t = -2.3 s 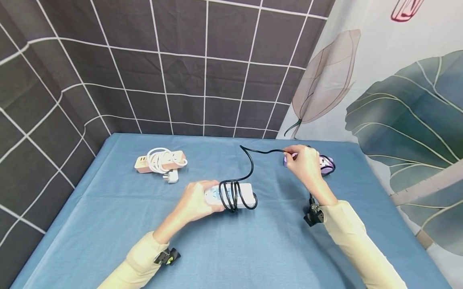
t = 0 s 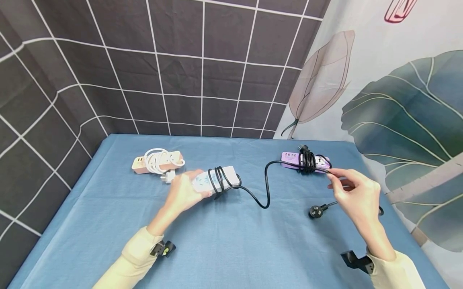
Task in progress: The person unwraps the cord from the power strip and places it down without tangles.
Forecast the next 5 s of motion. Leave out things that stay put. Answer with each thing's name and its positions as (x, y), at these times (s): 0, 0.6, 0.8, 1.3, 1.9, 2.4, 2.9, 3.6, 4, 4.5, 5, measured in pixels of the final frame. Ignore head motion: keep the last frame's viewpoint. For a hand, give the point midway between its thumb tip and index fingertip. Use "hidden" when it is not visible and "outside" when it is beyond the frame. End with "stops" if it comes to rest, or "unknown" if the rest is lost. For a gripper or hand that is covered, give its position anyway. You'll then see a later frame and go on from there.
right hand: (335, 173) (328, 177) (324, 179) (319, 195) (309, 188) (261, 182) (241, 189) (248, 181) (249, 173) (256, 165) (263, 167)

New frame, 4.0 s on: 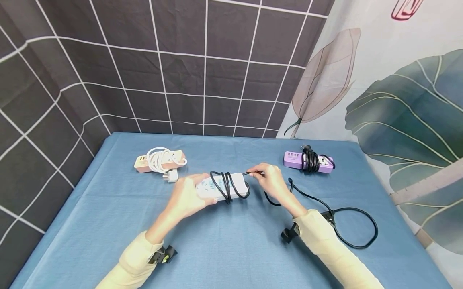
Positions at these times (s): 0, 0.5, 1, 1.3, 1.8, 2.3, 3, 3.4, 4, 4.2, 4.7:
white power strip with black cord: (221, 186) (221, 187) (219, 185) (217, 183) (213, 177) (207, 167) (216, 173) (224, 185) (234, 203) (235, 206) (230, 201)
left hand: (215, 188) (215, 191) (215, 189) (213, 187) (208, 181) (201, 172) (210, 177) (218, 188) (229, 204) (230, 205) (225, 201)
right hand: (252, 173) (258, 165) (266, 167) (273, 173) (284, 186) (285, 190) (283, 181) (277, 176) (273, 166) (273, 162) (284, 155)

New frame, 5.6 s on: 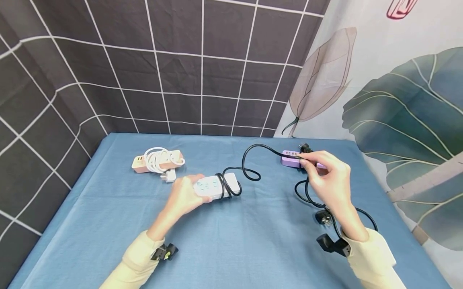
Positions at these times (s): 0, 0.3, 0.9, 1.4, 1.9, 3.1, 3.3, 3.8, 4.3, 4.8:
white power strip with black cord: (216, 186) (214, 183) (201, 174) (201, 170) (208, 173) (217, 182) (218, 184) (219, 185) (218, 183) (216, 179)
left hand: (209, 188) (207, 186) (197, 178) (195, 174) (202, 179) (212, 186) (213, 186) (215, 188) (215, 187) (210, 184)
right hand: (306, 158) (318, 165) (338, 168) (319, 182) (306, 196) (251, 186) (249, 187) (251, 188) (253, 190) (256, 191)

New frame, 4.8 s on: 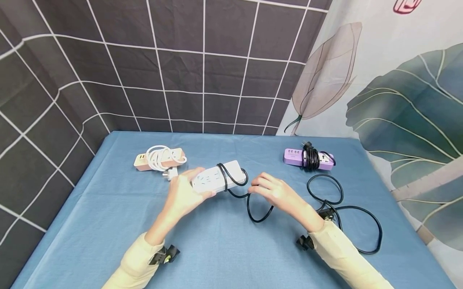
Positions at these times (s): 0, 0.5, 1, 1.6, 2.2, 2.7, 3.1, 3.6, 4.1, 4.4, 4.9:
white power strip with black cord: (217, 177) (218, 181) (224, 190) (228, 200) (221, 192) (215, 184) (209, 176) (205, 172) (207, 171) (212, 175) (223, 188)
left hand: (212, 183) (213, 185) (218, 192) (222, 200) (216, 193) (210, 187) (204, 180) (202, 178) (202, 177) (206, 179) (217, 190)
right hand: (258, 189) (259, 182) (261, 176) (264, 168) (275, 167) (282, 177) (284, 185) (285, 186) (284, 184) (279, 178) (275, 167)

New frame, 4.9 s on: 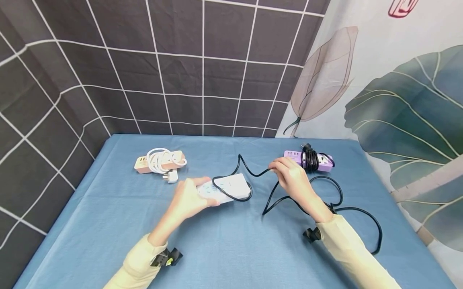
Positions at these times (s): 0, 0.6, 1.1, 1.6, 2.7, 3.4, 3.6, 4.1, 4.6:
white power strip with black cord: (222, 189) (221, 192) (210, 181) (193, 177) (161, 205) (143, 218) (139, 218) (142, 215) (144, 214)
left hand: (216, 191) (215, 195) (206, 187) (188, 182) (156, 211) (136, 225) (133, 225) (136, 222) (138, 219)
right hand: (274, 169) (290, 154) (307, 156) (313, 169) (319, 191) (295, 188) (288, 190) (274, 196) (268, 197)

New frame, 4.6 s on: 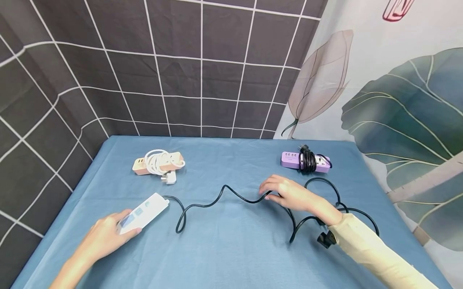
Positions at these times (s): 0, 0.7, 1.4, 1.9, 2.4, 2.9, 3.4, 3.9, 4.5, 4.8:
white power strip with black cord: (142, 215) (129, 213) (123, 217) stops
left hand: (136, 221) (120, 222) (116, 223) (122, 219) (123, 209) (128, 179) (138, 163) (145, 161) (149, 162) (151, 164)
right hand: (266, 198) (272, 193) (277, 192) (273, 199) (273, 198) (258, 166) (229, 149) (202, 144) (187, 154) (185, 162)

